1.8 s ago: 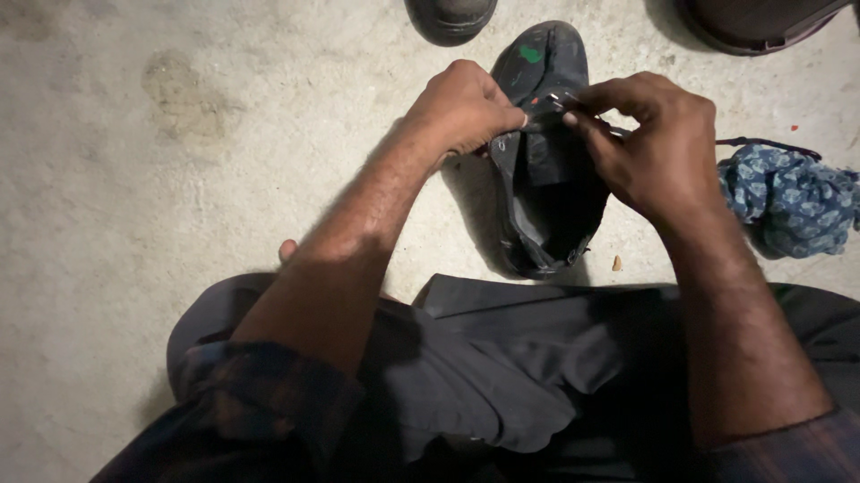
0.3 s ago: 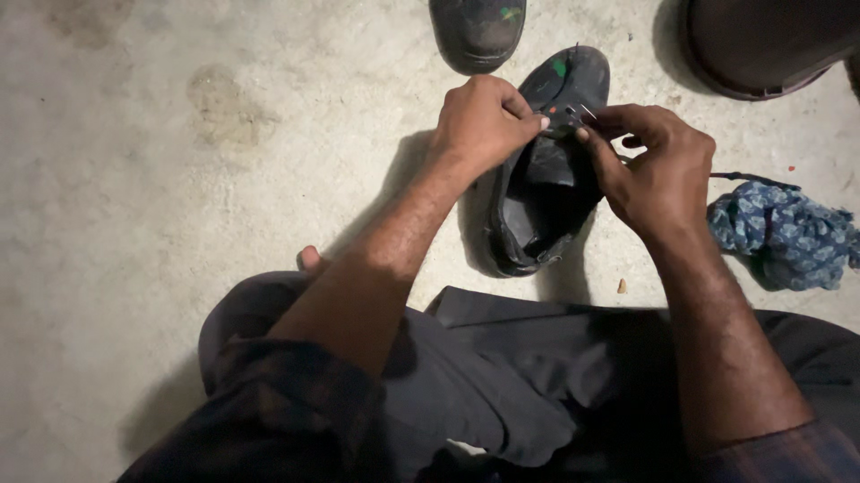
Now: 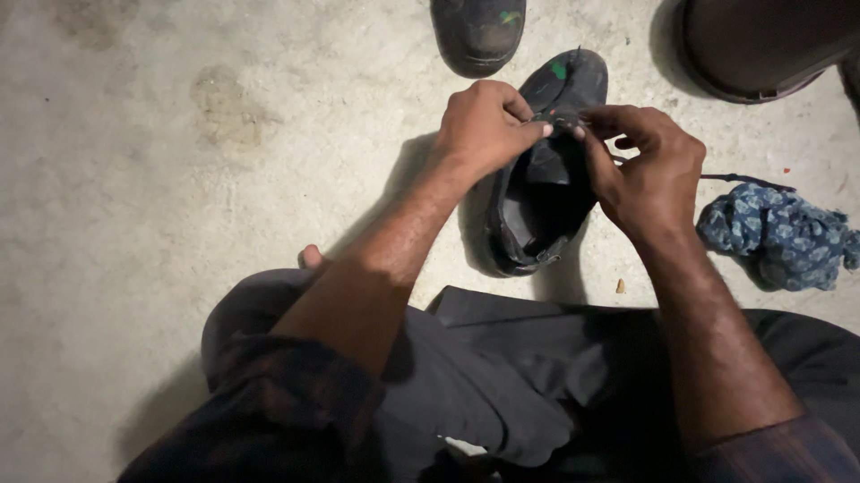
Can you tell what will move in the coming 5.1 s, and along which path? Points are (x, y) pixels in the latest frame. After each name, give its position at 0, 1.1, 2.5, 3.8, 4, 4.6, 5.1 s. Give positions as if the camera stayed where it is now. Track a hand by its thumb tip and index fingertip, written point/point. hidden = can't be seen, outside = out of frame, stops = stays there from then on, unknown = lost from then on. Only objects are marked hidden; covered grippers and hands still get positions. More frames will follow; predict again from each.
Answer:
metal safety pin: (575, 121) (659, 101) (547, 133) stops
left hand: (544, 130)/(523, 120) (536, 124)/(520, 115) (528, 123)/(523, 128) (525, 115)/(517, 128) (515, 103)/(518, 123) (530, 109)/(528, 110) (528, 112)/(523, 112)
right hand: (578, 130)/(588, 113) (668, 109)/(681, 100) (569, 134)/(567, 132) (577, 130)/(565, 123) (578, 128)/(564, 124) (571, 133)/(558, 128) (571, 137)/(561, 129)

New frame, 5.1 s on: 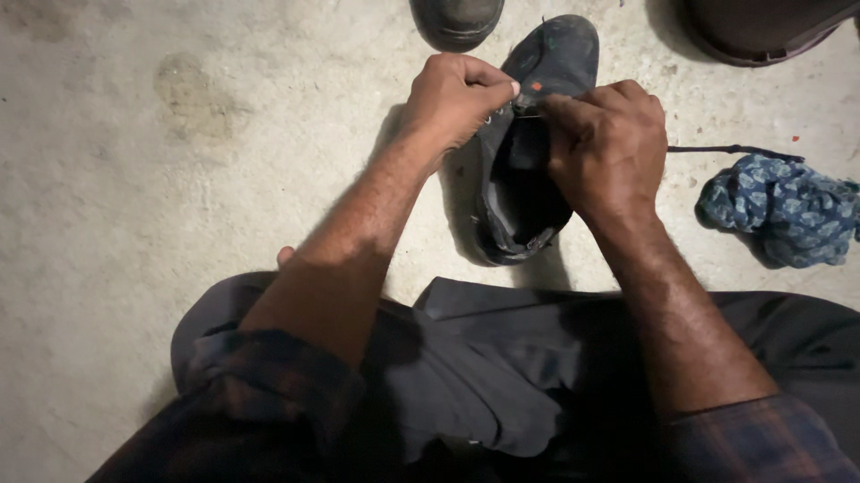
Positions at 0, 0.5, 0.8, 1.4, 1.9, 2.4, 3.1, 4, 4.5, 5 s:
left hand: (513, 91)/(508, 90) (507, 82)/(510, 91) (496, 102)/(516, 90) (505, 103)/(518, 88) (524, 94)/(519, 90) (521, 95)/(507, 94) (519, 90)/(498, 98) stops
right hand: (558, 113)/(547, 106) (563, 104)/(548, 106) (561, 99)/(543, 104) (559, 95)/(543, 104) (545, 111)/(546, 106) (546, 113)/(539, 103) (557, 104)/(559, 90) (546, 102)/(547, 92) stops

